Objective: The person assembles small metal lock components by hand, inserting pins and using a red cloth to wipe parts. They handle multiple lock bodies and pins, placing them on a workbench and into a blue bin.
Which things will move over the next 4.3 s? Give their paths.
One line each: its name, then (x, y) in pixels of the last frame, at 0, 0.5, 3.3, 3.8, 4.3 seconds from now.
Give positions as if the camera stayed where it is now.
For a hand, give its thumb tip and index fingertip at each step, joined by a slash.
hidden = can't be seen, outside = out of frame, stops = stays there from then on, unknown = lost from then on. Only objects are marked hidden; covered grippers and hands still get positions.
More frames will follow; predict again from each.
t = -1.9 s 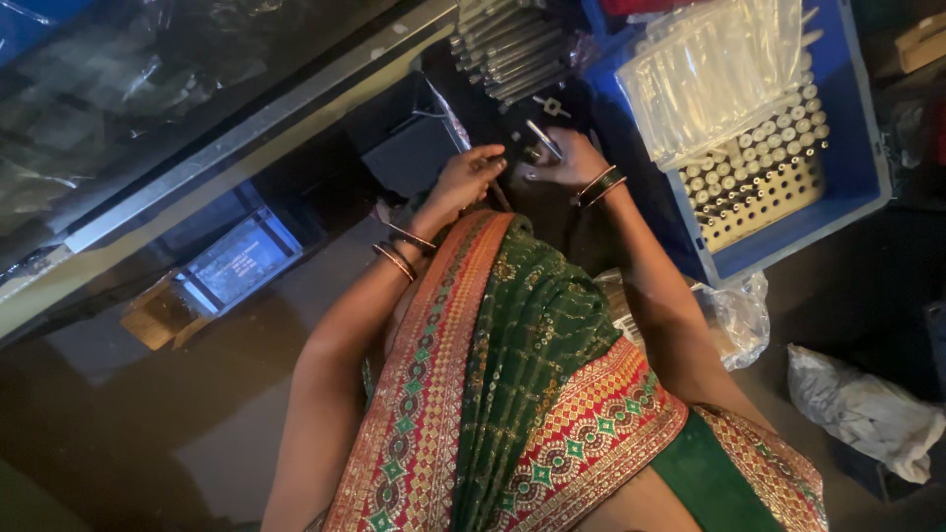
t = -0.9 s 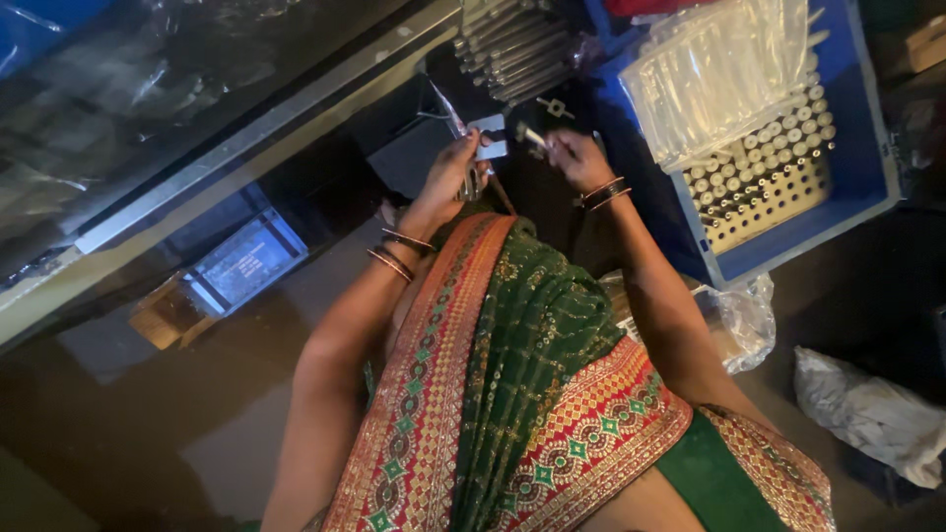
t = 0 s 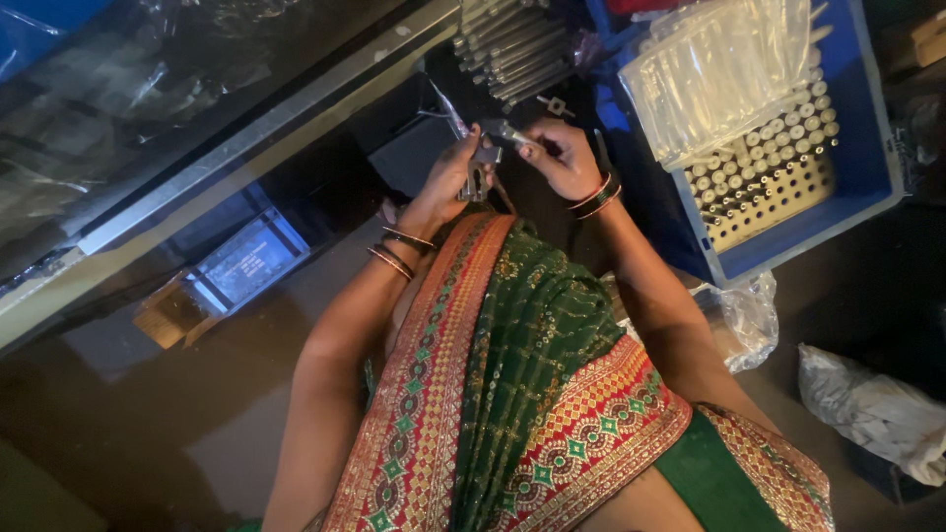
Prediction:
small metal cylinder: (514, 134) (544, 150) hidden hidden hidden
large notched metal gauge plate: (486, 145) (489, 148) (535, 169) stops
small notched metal gauge plate: (473, 183) (467, 187) (555, 165) stops
left hand: (473, 129)/(491, 148) (476, 138)/(484, 161) (653, 199)/(692, 178) (659, 197)/(692, 177) (662, 193)/(695, 172)
right hand: (523, 151)/(526, 148) (521, 159)/(548, 170) unknown

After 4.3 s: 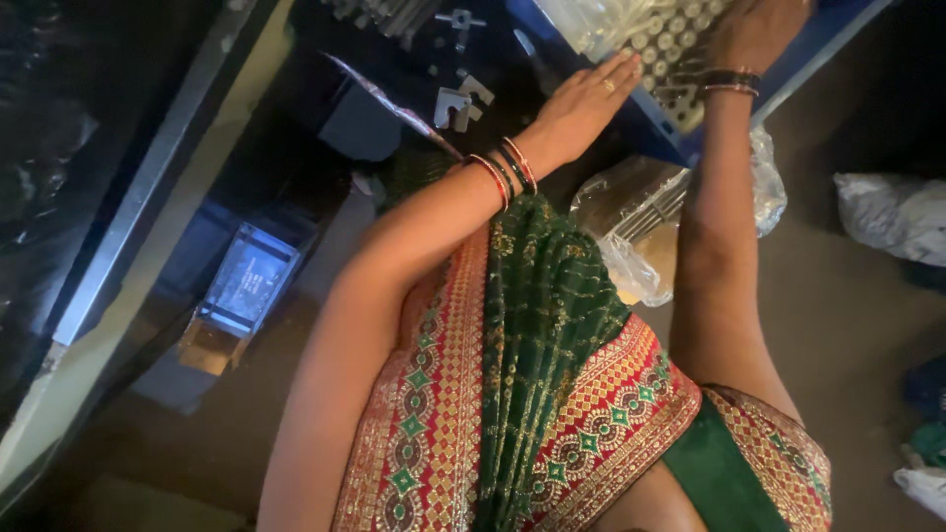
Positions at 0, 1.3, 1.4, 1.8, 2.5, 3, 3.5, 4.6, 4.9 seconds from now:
thin metal tool with square center: (460, 19) (460, 19) (460, 19) (460, 19) (460, 19) (460, 19) (460, 19) (435, 40) (450, 24)
left hand: (601, 104)/(635, 69) (425, 129)/(417, 86) (425, 131)/(418, 86) (429, 132)/(420, 85) (423, 128)/(412, 82) (411, 101)/(384, 91) (431, 110)/(405, 121) (372, 64)/(397, 75) (403, 69)/(425, 78)

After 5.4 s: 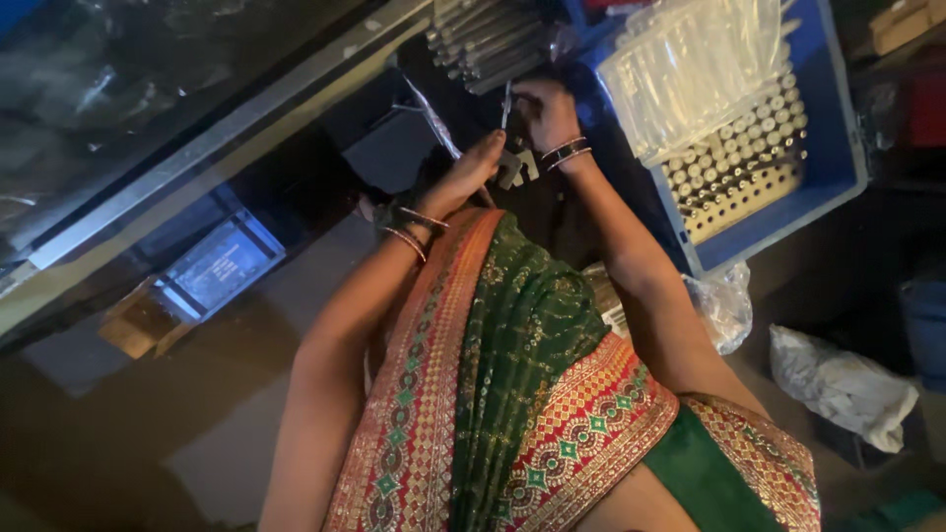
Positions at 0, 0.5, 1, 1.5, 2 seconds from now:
left hand: (499, 138)/(501, 138) (493, 110)/(493, 78) outside unknown
right hand: (527, 101)/(522, 85) (534, 7)/outside outside unknown

